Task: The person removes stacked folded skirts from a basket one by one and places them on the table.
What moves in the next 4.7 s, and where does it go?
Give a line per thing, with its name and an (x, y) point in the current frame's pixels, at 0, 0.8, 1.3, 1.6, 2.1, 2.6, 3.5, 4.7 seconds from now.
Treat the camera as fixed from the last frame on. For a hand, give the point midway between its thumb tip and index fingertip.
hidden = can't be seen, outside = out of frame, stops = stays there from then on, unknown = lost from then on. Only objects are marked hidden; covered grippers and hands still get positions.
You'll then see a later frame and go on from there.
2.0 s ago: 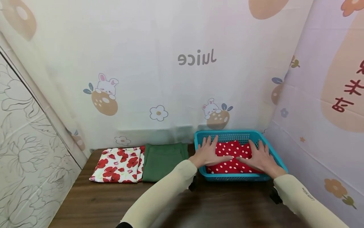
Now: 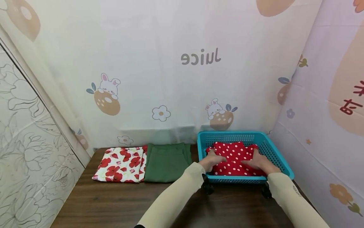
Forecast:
red polka dot skirt: (234, 159) (237, 162) (238, 163) (240, 161) (238, 156) (232, 155) (209, 163) (163, 179)
left hand: (227, 157) (231, 159) (228, 159) (228, 155) (228, 151) (220, 148) (196, 157) (153, 178)
right hand: (256, 158) (256, 161) (256, 159) (259, 155) (259, 149) (252, 151) (231, 160) (184, 176)

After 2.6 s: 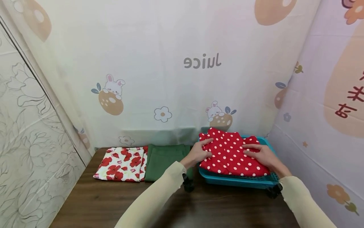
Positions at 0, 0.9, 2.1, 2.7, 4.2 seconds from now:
red polka dot skirt: (231, 154) (209, 161) (165, 177) (156, 196) (168, 199)
left hand: (220, 148) (196, 156) (154, 176) (145, 192) (158, 193)
right hand: (250, 152) (230, 160) (184, 175) (175, 192) (190, 195)

